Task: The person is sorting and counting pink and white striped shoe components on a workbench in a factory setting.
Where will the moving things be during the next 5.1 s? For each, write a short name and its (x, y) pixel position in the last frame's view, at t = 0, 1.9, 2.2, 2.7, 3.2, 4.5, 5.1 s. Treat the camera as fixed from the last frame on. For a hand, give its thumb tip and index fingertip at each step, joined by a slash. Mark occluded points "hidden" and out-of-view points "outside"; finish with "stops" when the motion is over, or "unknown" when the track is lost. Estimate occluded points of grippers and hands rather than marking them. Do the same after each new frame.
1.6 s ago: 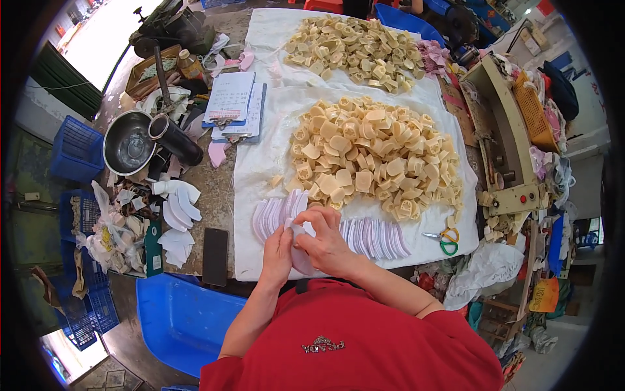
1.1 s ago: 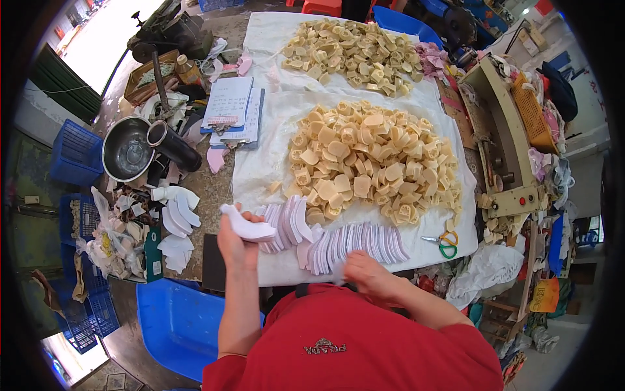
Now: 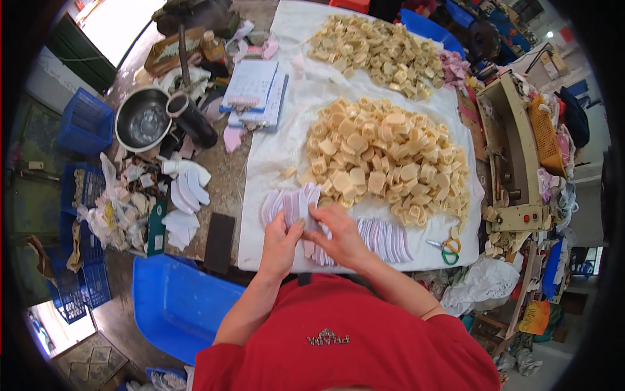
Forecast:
stack of curved pink-white shoe pieces: (299, 211) (302, 231) (299, 219) (296, 222) (314, 223) (316, 225) (301, 235)
left hand: (304, 221)/(305, 209) (287, 233)/(293, 224) (290, 221)/(283, 210) (290, 215)/(300, 204) (307, 237)/(309, 206) (314, 240)/(311, 207) (296, 225)/(308, 216)
right hand: (309, 233)/(312, 211) (322, 215)/(322, 211) (313, 225)/(310, 222) (318, 228)/(319, 225) (319, 225)/(319, 228) (320, 230)/(321, 233) (316, 239)/(318, 241)

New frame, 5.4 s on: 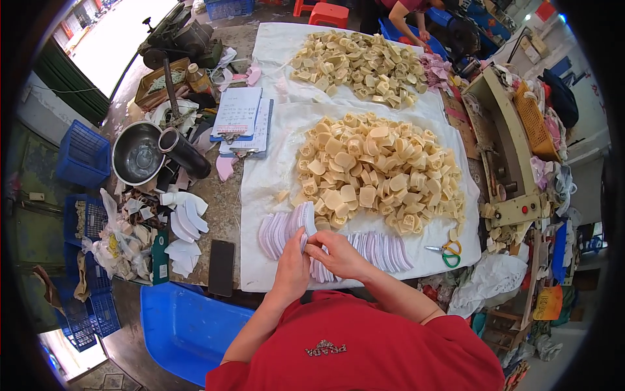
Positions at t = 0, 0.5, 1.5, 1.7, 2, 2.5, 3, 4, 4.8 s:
stack of curved pink-white shoe pieces: (305, 244) (309, 237) (292, 241) (252, 232) (300, 242) (314, 221) stops
stack of curved lilac-white shoe pieces: (183, 224) (183, 224) (183, 224) (183, 224) (183, 224) (183, 224) (177, 228) (201, 227) (216, 212)
left hand: (304, 253)/(302, 229) (308, 253)/(299, 225) (282, 230)/(295, 224) (237, 215)/(245, 204) (295, 227)/(301, 223) (268, 223)/(265, 212) (196, 215)/(187, 210) (215, 235)/(196, 218) (237, 225)/(228, 218)
right hand: (307, 247)/(308, 245) (313, 245)/(313, 245) (308, 260)/(308, 260) (350, 279)/(350, 277) (367, 285)/(365, 274) (320, 221)/(323, 220) (334, 222)/(335, 214) (351, 227)/(351, 220) (352, 229)/(352, 224)

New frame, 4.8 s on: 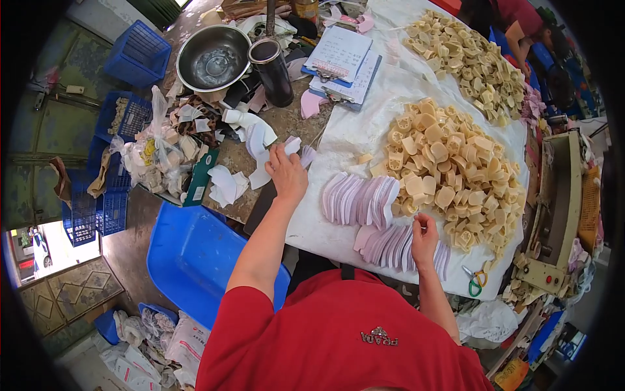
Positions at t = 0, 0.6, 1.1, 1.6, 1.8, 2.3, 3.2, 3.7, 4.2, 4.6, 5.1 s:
stack of curved lilac-white shoe pieces: (290, 150) (373, 215) (389, 233) (378, 240) (380, 230) (372, 229) (382, 220) (384, 220) (373, 224) (358, 217) (390, 235)
left hand: (301, 170)/(295, 158) (361, 225)/(359, 198) (365, 239)/(376, 213) (363, 217)/(373, 219) (369, 223)/(372, 218) (343, 204)/(355, 200) (372, 224)/(377, 220) (369, 225)/(376, 218) (359, 218)/(369, 208) (350, 220)/(355, 209) (369, 232)/(380, 223)
right hand: (417, 222)/(418, 216) (375, 224)/(373, 221) (382, 235)/(381, 239) (381, 239)/(378, 240) (382, 233)/(380, 235) (380, 254)/(380, 252) (371, 241)/(380, 219) (374, 235)/(382, 214) (399, 218)/(401, 210) (385, 213)/(394, 200) (388, 229)/(381, 225)

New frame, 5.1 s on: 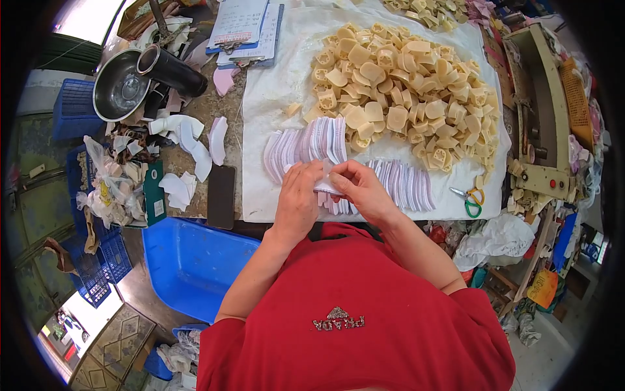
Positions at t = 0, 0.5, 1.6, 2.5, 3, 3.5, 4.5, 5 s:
stack of curved lilac-white shoe pieces: (326, 183) (310, 166) (347, 138) (337, 138) stops
stack of curved pale pink shoe pieces: (217, 140) (217, 140) (217, 140) (217, 140) (227, 131) (232, 164) (263, 182) (201, 224)
single curved lilac shoe piece: (202, 163) (202, 163) (202, 163) (199, 170) (226, 166) (277, 161) (360, 163) (190, 185)
left hand: (313, 185)/(320, 172) (328, 187)/(325, 168) (353, 166)/(348, 138) (227, 145)/(204, 140) (233, 148)/(223, 142) (227, 167)/(246, 147) (266, 188)/(272, 168) (206, 219)/(213, 194)
right hand: (332, 176)/(327, 173) (326, 191)/(321, 180) (356, 146)/(358, 136) (359, 152)/(358, 144) (379, 148)/(380, 139) (313, 170)/(308, 161) (366, 163)/(368, 134) (229, 181)/(204, 160)

